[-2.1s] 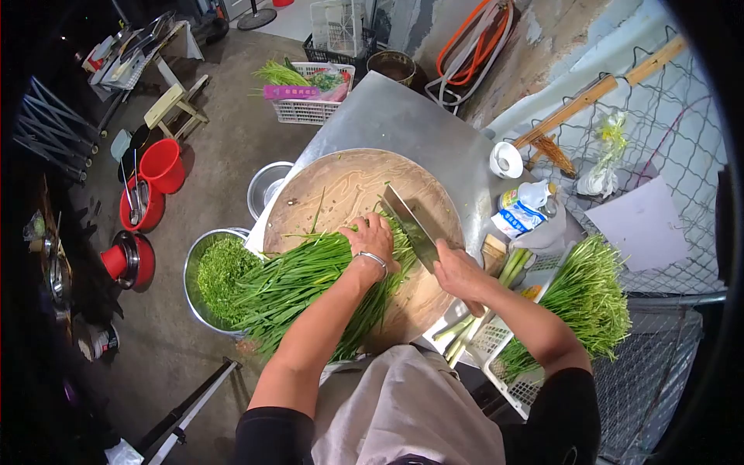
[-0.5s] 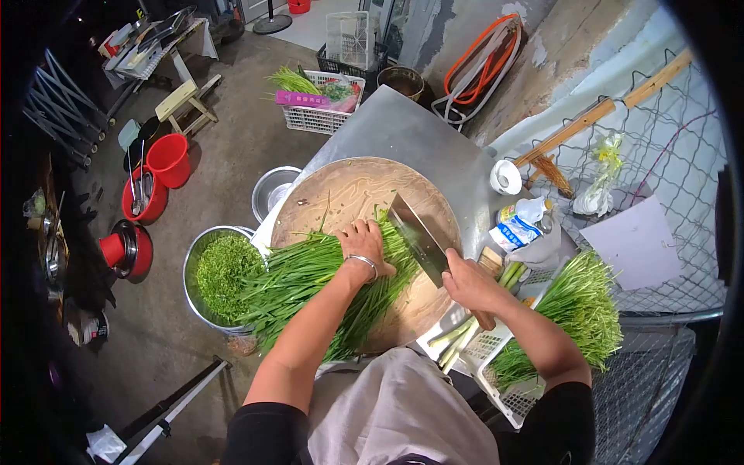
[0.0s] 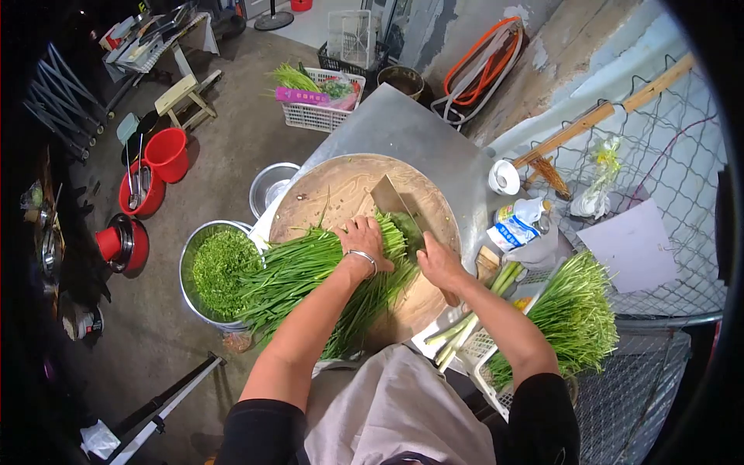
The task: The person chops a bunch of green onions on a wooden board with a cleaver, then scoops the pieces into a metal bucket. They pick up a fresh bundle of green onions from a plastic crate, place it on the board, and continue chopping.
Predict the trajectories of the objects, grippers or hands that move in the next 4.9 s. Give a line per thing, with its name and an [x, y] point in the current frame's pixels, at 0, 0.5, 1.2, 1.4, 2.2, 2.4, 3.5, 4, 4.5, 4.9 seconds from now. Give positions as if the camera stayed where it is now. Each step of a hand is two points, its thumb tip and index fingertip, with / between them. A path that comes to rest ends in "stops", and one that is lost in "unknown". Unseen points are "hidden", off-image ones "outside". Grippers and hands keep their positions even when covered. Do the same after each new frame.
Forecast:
steel cleaver with wooden handle: [401, 221] [405, 229] [418, 238] [394, 224] [400, 231] [386, 220] [390, 218] [387, 233] [396, 227] [381, 233]
left hand: [389, 266]/[366, 221] [389, 267]/[366, 225] [390, 267]/[365, 224] [390, 268]/[364, 224] [384, 269]/[358, 226] [384, 266]/[357, 226] [373, 276]/[345, 221] [377, 272]/[350, 226] [377, 272]/[349, 234] [376, 271]/[349, 234]
right hand: [421, 251]/[427, 241] [425, 262]/[431, 252] [444, 269]/[448, 253] [415, 258]/[421, 245] [423, 264]/[428, 248] [403, 258]/[412, 245] [410, 252]/[417, 243] [411, 265]/[418, 255] [422, 263]/[431, 251] [404, 263]/[410, 250]

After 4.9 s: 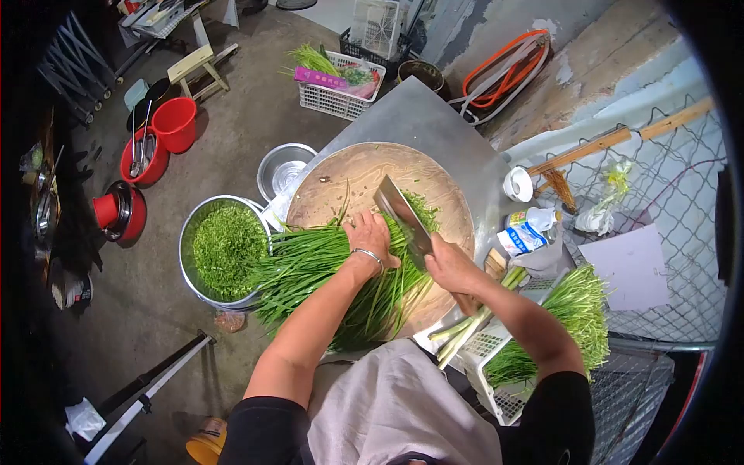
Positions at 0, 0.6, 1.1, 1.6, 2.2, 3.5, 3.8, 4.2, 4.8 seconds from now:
steel cleaver with wooden handle: [407, 224] [447, 213] [453, 314] [393, 298] [439, 279] [416, 267] [402, 256] [401, 276] [426, 266]
bunch of green onions: [334, 279] [349, 283] [353, 284] [338, 286] [322, 279] [315, 279] stops
left hand: [395, 262]/[372, 222] [392, 268]/[361, 203] [387, 259]/[357, 206] [362, 272]/[346, 208] [367, 281]/[349, 227] [366, 278]/[347, 223] [368, 277]/[348, 224] [367, 278]/[345, 225] [374, 282]/[353, 223]
right hand: [427, 257]/[434, 245] [461, 253]/[468, 243] [472, 359]/[473, 347] [414, 351]/[415, 339] [463, 326]/[462, 316] [434, 310]/[442, 300] [416, 291]/[423, 285] [412, 316]/[421, 310] [443, 315]/[454, 308]

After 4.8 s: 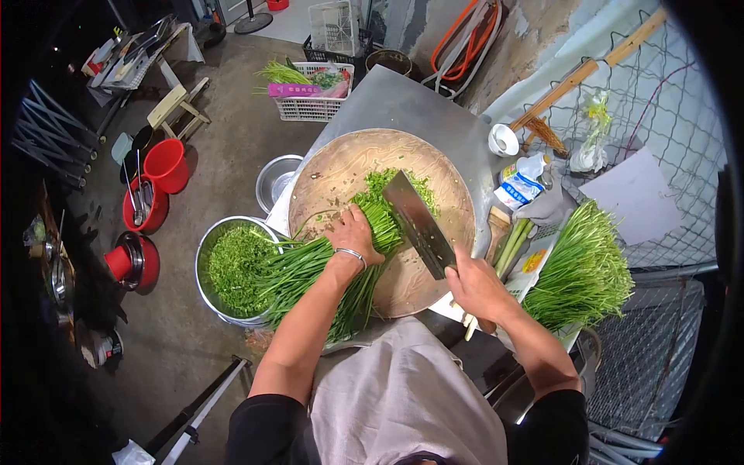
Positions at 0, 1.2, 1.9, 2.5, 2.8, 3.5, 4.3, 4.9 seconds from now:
steel cleaver with wooden handle: [421, 227] [406, 225] [391, 203] [369, 206] [379, 201] [370, 206] [358, 210] [388, 191]
left hand: [381, 258]/[349, 208] [379, 256]/[353, 218] [373, 260]/[339, 216] [371, 256]/[344, 219] [373, 257]/[344, 224] [374, 258]/[343, 218] [368, 258]/[336, 224] [377, 248]/[340, 201]
right hand: [449, 270]/[458, 261] [438, 257]/[444, 245] [420, 238]/[425, 225] [392, 243]/[397, 231] [409, 238]/[416, 223] [392, 241]/[398, 228] [385, 246]/[391, 235] [423, 220]/[428, 207]

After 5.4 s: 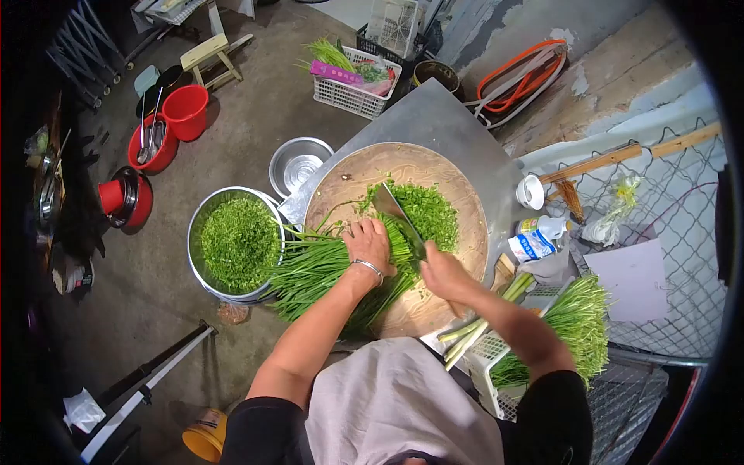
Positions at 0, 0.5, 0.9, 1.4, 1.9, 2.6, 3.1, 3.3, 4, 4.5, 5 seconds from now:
steel cleaver with wooden handle: [402, 221] [426, 244] [399, 223] [420, 251] [400, 226] [384, 225] [399, 225] [400, 225] [396, 226] [433, 250] [422, 287]
bunch of green onions: [337, 272] [338, 275] [335, 275] [337, 275] [335, 279] [336, 277] [346, 286] [357, 291] [349, 281] [340, 279] [329, 286]
left hand: [390, 273]/[370, 224] [391, 271]/[370, 227] [392, 266]/[371, 226] [386, 277]/[364, 228] [386, 275]/[365, 229] [384, 273]/[365, 236] [382, 274]/[359, 220] [398, 275]/[371, 227] [384, 282]/[364, 224] [380, 289]/[359, 227] [379, 298]/[361, 235]
right hand: [421, 266]/[429, 255] [453, 283]/[461, 270] [416, 264]/[425, 252] [448, 287]/[455, 275] [417, 266]/[425, 254] [404, 267]/[412, 258] [418, 257]/[423, 246] [421, 254]/[424, 242] [420, 252]/[422, 240] [452, 285]/[459, 273] [442, 331]/[451, 323]

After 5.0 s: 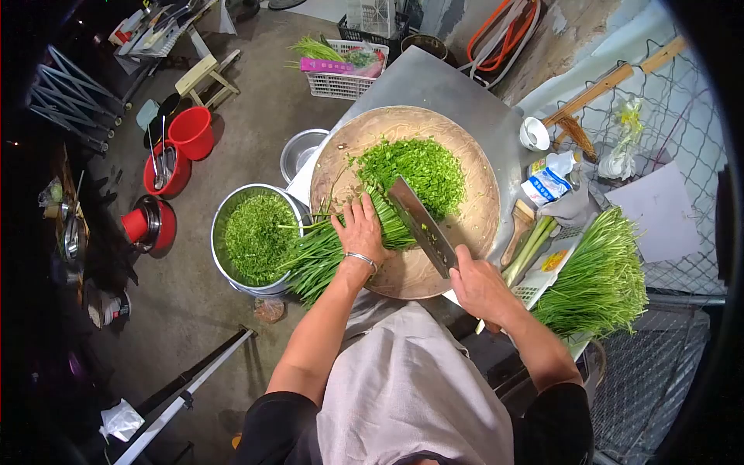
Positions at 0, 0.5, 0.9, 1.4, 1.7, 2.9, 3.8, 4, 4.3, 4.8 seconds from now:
steel cleaver with wooden handle: [424, 228] [399, 209] [419, 224] [401, 208] [413, 216] [384, 198] [421, 218] [415, 210] [406, 196] [415, 218]
left hand: [392, 255]/[362, 194] [378, 228]/[362, 191] [386, 252]/[362, 194] [379, 237]/[361, 194] [381, 251]/[359, 198] [378, 243]/[360, 200] [396, 252]/[371, 200] [396, 250]/[372, 197] [399, 253]/[371, 199] [393, 245]/[371, 203]
right hand: [454, 272]/[463, 262] [417, 249]/[425, 238] [443, 269]/[452, 252] [413, 251]/[423, 239] [435, 257]/[445, 245] [409, 241]/[417, 227] [452, 251]/[459, 239] [441, 241]/[448, 230] [427, 237]/[435, 223] [443, 248]/[450, 236]

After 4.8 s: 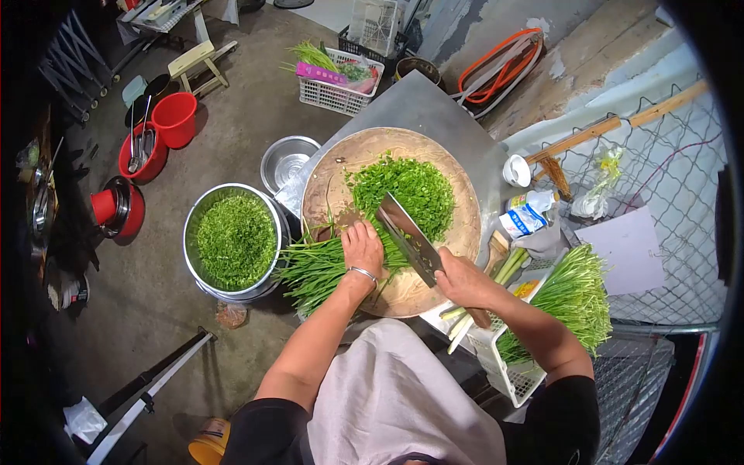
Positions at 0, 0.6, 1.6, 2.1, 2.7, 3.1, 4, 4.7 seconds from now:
steel cleaver with wooden handle: [412, 241] [409, 236] [401, 243] [382, 214] [393, 205] [394, 204] [392, 237] [400, 220]
bunch of green onions: [334, 264] [333, 265] [332, 267] [339, 264] [352, 266] [352, 281] [323, 265] [333, 255]
left hand: [378, 263]/[363, 220] [380, 276]/[359, 223] [380, 276]/[354, 226] [377, 271]/[361, 233] [374, 248]/[343, 197] [392, 289]/[389, 245] [357, 267]/[346, 218] [369, 261]/[358, 212]
right hand: [436, 272]/[443, 261] [435, 274]/[443, 262] [428, 274]/[435, 264] [409, 244]/[416, 234] [418, 232]/[421, 222] [418, 231]/[422, 221] [419, 273]/[423, 268] [415, 257]/[423, 250]

